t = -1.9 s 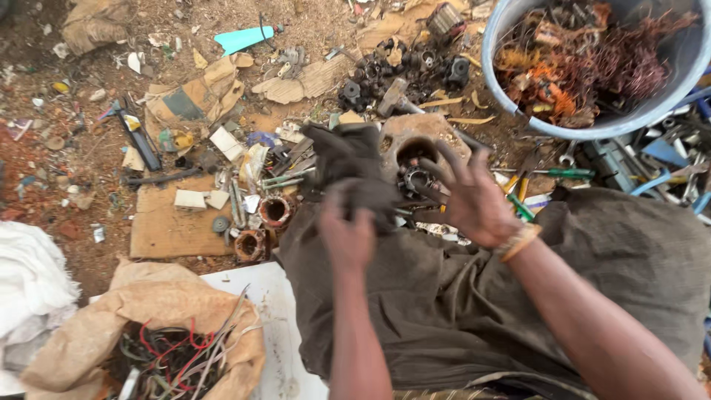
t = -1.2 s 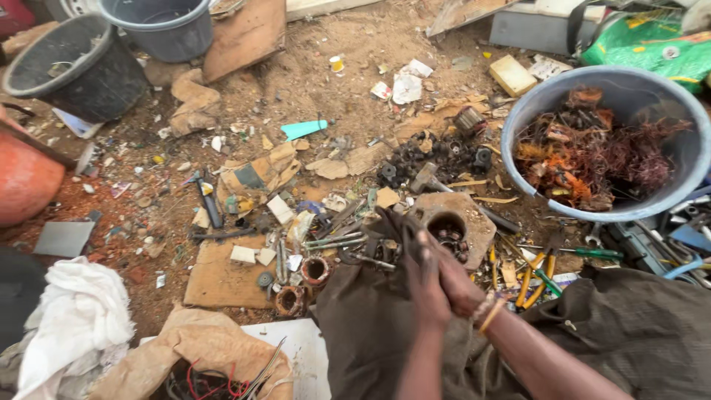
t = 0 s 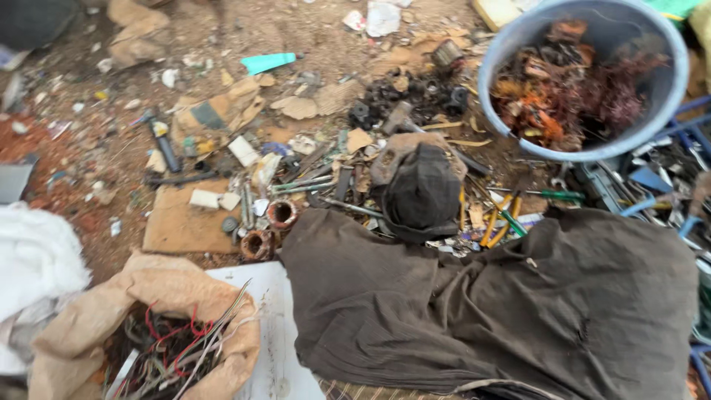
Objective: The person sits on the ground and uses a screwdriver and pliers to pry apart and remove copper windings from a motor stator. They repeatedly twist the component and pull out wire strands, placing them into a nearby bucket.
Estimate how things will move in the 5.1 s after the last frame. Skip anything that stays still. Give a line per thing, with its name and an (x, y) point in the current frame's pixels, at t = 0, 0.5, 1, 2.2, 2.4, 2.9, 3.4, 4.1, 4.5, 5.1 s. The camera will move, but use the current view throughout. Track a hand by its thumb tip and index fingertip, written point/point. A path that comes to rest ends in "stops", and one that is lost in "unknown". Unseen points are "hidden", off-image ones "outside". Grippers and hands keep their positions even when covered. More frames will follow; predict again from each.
dark cloth rag: (422, 191) (422, 191) (422, 191) (410, 197) (349, 187) (319, 176) stops
black motor stator with copper coils: hidden hidden hidden hidden (422, 207) (434, 197) (424, 188) (425, 185) (423, 194) (406, 196)
left hand: (135, 170)/(107, 153) (227, 175)/(197, 159) (259, 214)/(211, 196) (390, 174)/(390, 159) (330, 173)/(317, 162) (421, 196)/(423, 180) (409, 186)/(415, 173) (419, 195)/(420, 178) (424, 199)/(422, 177) (414, 192)/(405, 185)

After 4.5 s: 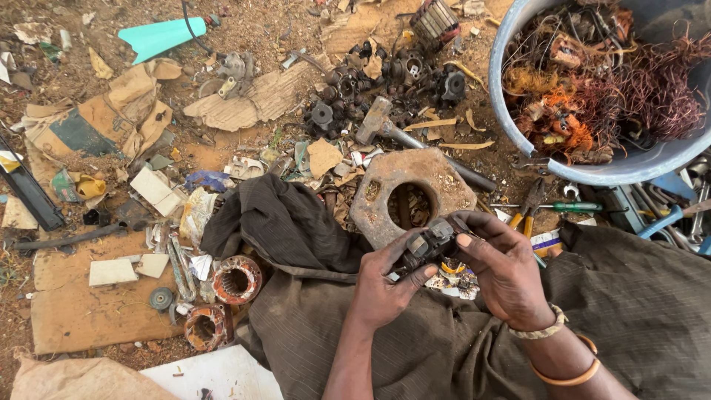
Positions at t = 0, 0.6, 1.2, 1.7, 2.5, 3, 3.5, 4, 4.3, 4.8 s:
black motor stator with copper coils: (427, 247) (402, 244) (394, 236) (402, 248) (407, 245) (408, 248) (411, 249) (419, 245) hidden hidden
long screwdriver with yellow shaft and green handle: (500, 222) (498, 221) (496, 220) (522, 239) (510, 261) (511, 263) (519, 256) (513, 250) (527, 238) (519, 244)
left hand: (437, 270)/(427, 230) (414, 243)/(398, 226) (399, 233)/(382, 209) (422, 286)/(409, 217) (428, 279)/(414, 214) (428, 279)/(413, 213) (428, 278)/(415, 216) (439, 251)/(442, 236) (439, 255)/(443, 234) (439, 262)/(444, 236)
right hand: (467, 238)/(460, 217) (476, 232)/(478, 207) (496, 227)/(502, 215) (530, 251)/(508, 221) (523, 282)/(477, 242) (508, 277)/(472, 239) (520, 278)/(478, 239) (525, 265)/(479, 230) (550, 261)/(524, 228) (543, 265)/(520, 232)

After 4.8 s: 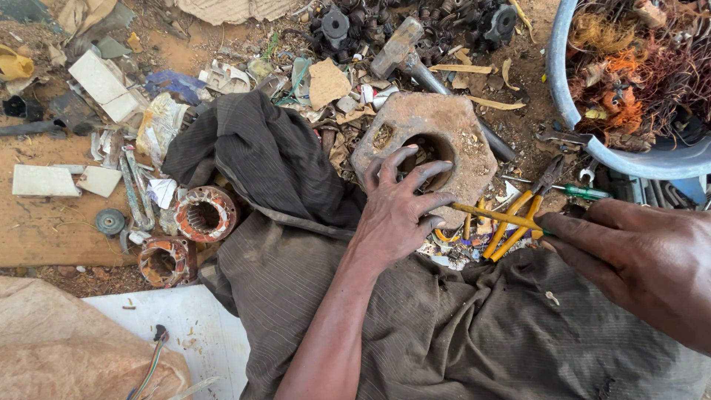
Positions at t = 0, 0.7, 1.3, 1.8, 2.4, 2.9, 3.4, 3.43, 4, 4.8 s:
black motor stator with copper coils: hidden hidden (419, 211) (414, 209) (409, 207) (406, 206) (407, 208) (407, 208) (408, 211) (396, 205)
long screwdriver with yellow shaft and green handle: (535, 226) (533, 220) (524, 229) (535, 220) (524, 209) (513, 247) (506, 235) (506, 235) (514, 234) (485, 238)
left hand: (439, 230)/(452, 203) (441, 231)/(452, 196) (413, 235)/(422, 174) (416, 235)/(418, 172) (418, 233)/(420, 175) (415, 239)/(417, 174) (416, 235)/(418, 173) (418, 231)/(419, 172) (416, 236)/(418, 176) (403, 232)/(408, 168)
right hand: (560, 253)/(542, 213) (564, 249)/(537, 211) (578, 261)/(541, 232) (564, 243)/(543, 220) (553, 225)/(527, 210) (529, 264)/(513, 238) (550, 272)/(514, 237) (559, 274)/(517, 237) (581, 275)/(529, 242) (514, 271)/(492, 237)

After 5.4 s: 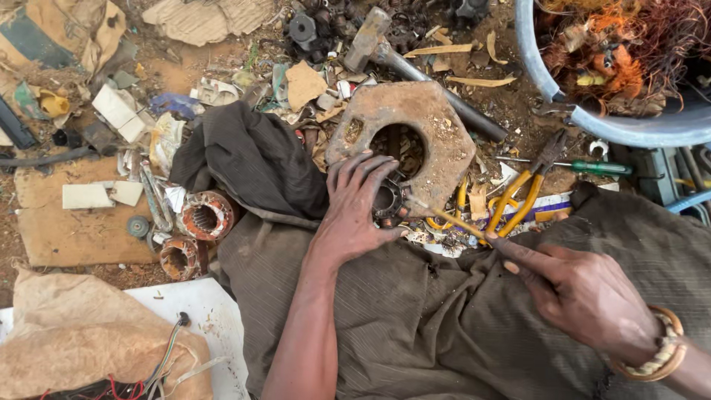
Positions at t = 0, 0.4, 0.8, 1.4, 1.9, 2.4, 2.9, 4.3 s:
long screwdriver with yellow shaft and green handle: (487, 237) (489, 235) (482, 237) (478, 228) (486, 253) (482, 227) (425, 243) (485, 237)
left hand: (400, 236)/(394, 162) (404, 233)/(396, 165) (401, 224)/(396, 167) (398, 222)/(394, 165) (403, 241)/(385, 158) (395, 241)/(371, 163) (394, 248)/(376, 167) (419, 226)/(397, 170)
right hand: (521, 275)/(497, 238) (530, 277)/(491, 235) (507, 263)/(484, 235) (507, 253)/(485, 225) (514, 287)/(496, 255) (521, 264)/(486, 225) (457, 256)/(437, 232) (511, 264)/(499, 240)

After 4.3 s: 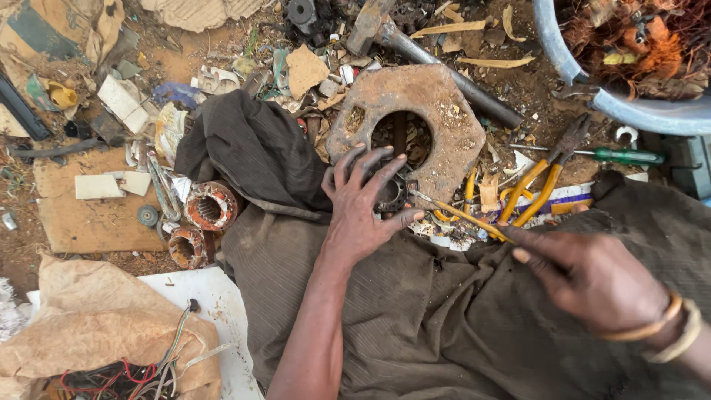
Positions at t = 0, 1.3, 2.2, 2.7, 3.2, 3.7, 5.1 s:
black motor stator with copper coils: (389, 191) (388, 186) (390, 186) (400, 192) (413, 193) (418, 193) (420, 191)
long screwdriver with yellow shaft and green handle: (494, 231) (458, 256) (464, 236) (457, 234) (479, 225) (474, 231) (474, 237)
left hand: (424, 219)/(402, 161) (421, 215)/(396, 154) (424, 220)/(374, 143) (437, 202)/(379, 163) (427, 232)/(391, 164) (437, 230)/(394, 164) (439, 226)/(392, 160)
right hand: (522, 261)/(510, 234) (470, 302)/(467, 266) (481, 281)/(473, 242) (487, 292)/(463, 241) (500, 279)/(488, 237) (499, 285)/(482, 241) (489, 282)/(486, 249)

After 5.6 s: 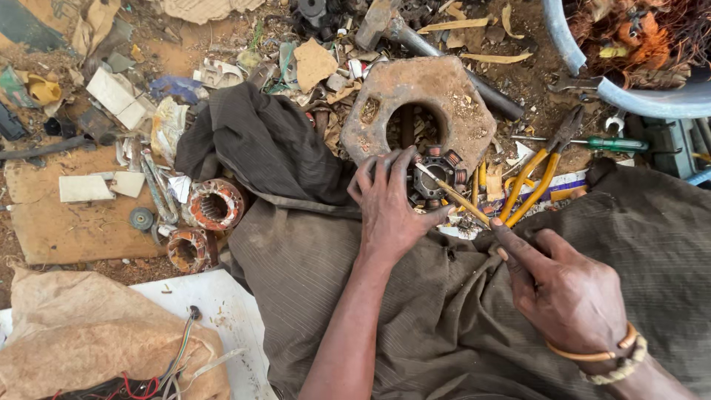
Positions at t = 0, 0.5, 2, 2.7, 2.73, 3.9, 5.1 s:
long screwdriver with yellow shaft and green handle: (483, 218) (473, 220) (536, 220) (545, 217) (545, 217) (556, 202) (556, 212)
left hand: (449, 214)/(410, 151) (452, 213)/(410, 152) (480, 199)/(441, 147) (481, 200)/(447, 149) (481, 199)/(446, 150) (482, 205)/(450, 157) (474, 198)/(461, 169)
right hand: (505, 262)/(494, 224) (494, 269)/(480, 224) (556, 249)/(552, 219) (575, 248)/(563, 216) (576, 246)/(566, 215) (594, 216)/(573, 198) (596, 233)/(571, 204)

